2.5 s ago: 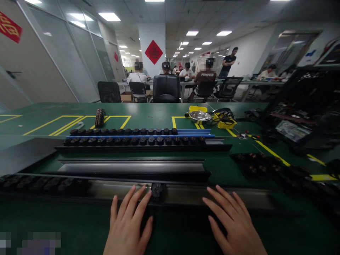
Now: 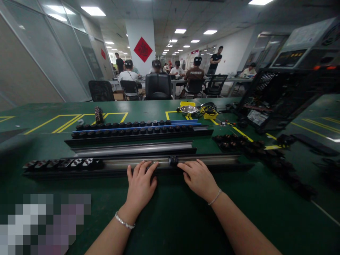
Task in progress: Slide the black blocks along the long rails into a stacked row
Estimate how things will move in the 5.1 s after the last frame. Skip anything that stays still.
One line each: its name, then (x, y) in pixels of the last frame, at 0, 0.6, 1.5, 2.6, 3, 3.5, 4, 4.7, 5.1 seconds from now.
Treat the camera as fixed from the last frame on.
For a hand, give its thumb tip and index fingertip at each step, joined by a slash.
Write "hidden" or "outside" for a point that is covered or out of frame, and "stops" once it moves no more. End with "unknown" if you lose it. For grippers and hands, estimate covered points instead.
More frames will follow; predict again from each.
black socket block: (173, 161) (176, 160) (179, 161) (186, 160) (190, 160) (193, 161) (194, 160) (196, 161) (199, 160)
right hand: (185, 173)/(177, 166) (189, 171)/(179, 165) (192, 172)/(183, 165) (197, 171)/(190, 165) (200, 170)/(193, 165) (191, 165)/(194, 157) (190, 161)/(191, 156) (192, 161)/(193, 156) (195, 161)/(197, 156)

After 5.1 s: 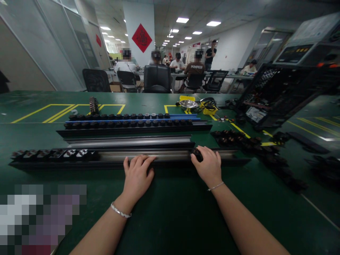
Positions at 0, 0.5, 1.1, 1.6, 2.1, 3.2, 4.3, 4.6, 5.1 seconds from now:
black socket block: (197, 154) (200, 154) (206, 154) (209, 153) (213, 153) (225, 152) (231, 152) (232, 152) (238, 153)
right hand: (193, 155)/(195, 150) (197, 155)/(198, 150) (202, 154)/(204, 149) (206, 154)/(207, 149) (210, 154)/(211, 150) (221, 152)/(222, 148) (226, 152)/(227, 147) (227, 152)/(230, 148) (232, 152)/(235, 147)

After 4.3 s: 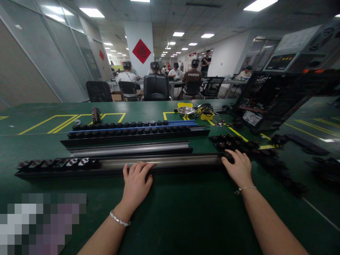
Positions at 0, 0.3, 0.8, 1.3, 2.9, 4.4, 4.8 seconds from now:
black socket block: (228, 157) (230, 157) (236, 157) (238, 156) (259, 162) hidden hidden
left hand: (148, 174)/(153, 164) (148, 174)/(153, 164) (148, 174)/(153, 164) (147, 174)/(153, 164) (147, 174)/(152, 164) (107, 163)/(100, 161) (107, 162)/(96, 157)
right hand: (223, 157)/(225, 151) (224, 157)/(228, 152) (230, 156)/(233, 151) (231, 157)/(234, 151) (251, 159)/(257, 157) unknown

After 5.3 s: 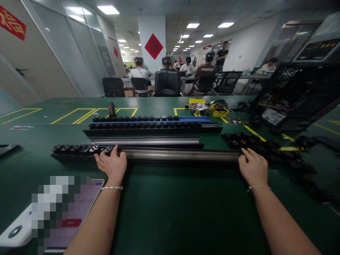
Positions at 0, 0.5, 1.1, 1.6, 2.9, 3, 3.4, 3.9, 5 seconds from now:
black socket block: (116, 151) (117, 150) (118, 150) (119, 150) (123, 151) (123, 151) (125, 151) (128, 151) hidden
left hand: (122, 152)/(116, 146) (122, 151)/(119, 147) (124, 150)/(121, 147) (125, 150)/(123, 147) (128, 150)/(116, 144) (128, 151)/(117, 144) (130, 150)/(120, 145) (132, 150)/(124, 146) unknown

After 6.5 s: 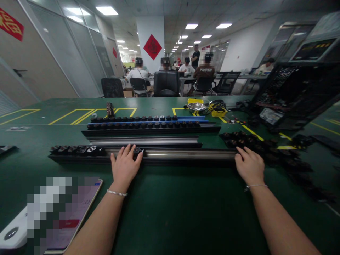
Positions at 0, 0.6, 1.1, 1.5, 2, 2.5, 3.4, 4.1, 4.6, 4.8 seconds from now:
black socket block: (139, 151) (141, 151) (143, 152) (146, 152) (148, 152) (151, 151) (154, 152) (157, 151) (162, 152) (162, 152)

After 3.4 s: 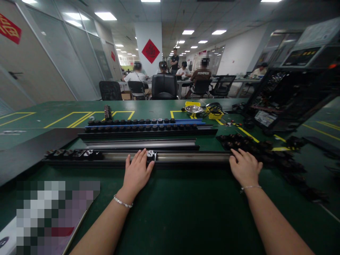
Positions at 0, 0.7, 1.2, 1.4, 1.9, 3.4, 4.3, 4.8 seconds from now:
black socket block: (151, 155) (154, 155) (160, 155) (160, 155) (163, 155) (170, 156) (177, 155) (180, 156)
left hand: (152, 161)/(149, 152) (156, 163)/(153, 152) (160, 165)/(157, 154) (161, 166)/(158, 154) (163, 168)/(161, 156) (163, 168)/(164, 156) stops
right hand: (233, 156)/(231, 151) (229, 156)/(227, 150) (229, 155)/(227, 150) (229, 155)/(227, 150) (229, 155)/(227, 150) (180, 168)/(174, 161) (187, 168)/(180, 161) (189, 168)/(183, 161)

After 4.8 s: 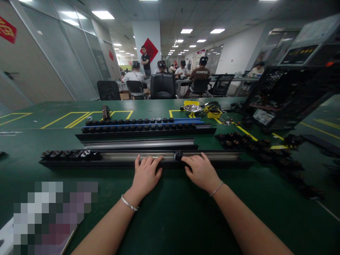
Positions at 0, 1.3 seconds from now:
black socket block: (178, 155) (190, 155)
right hand: (188, 167)/(181, 161) (201, 164)/(192, 162)

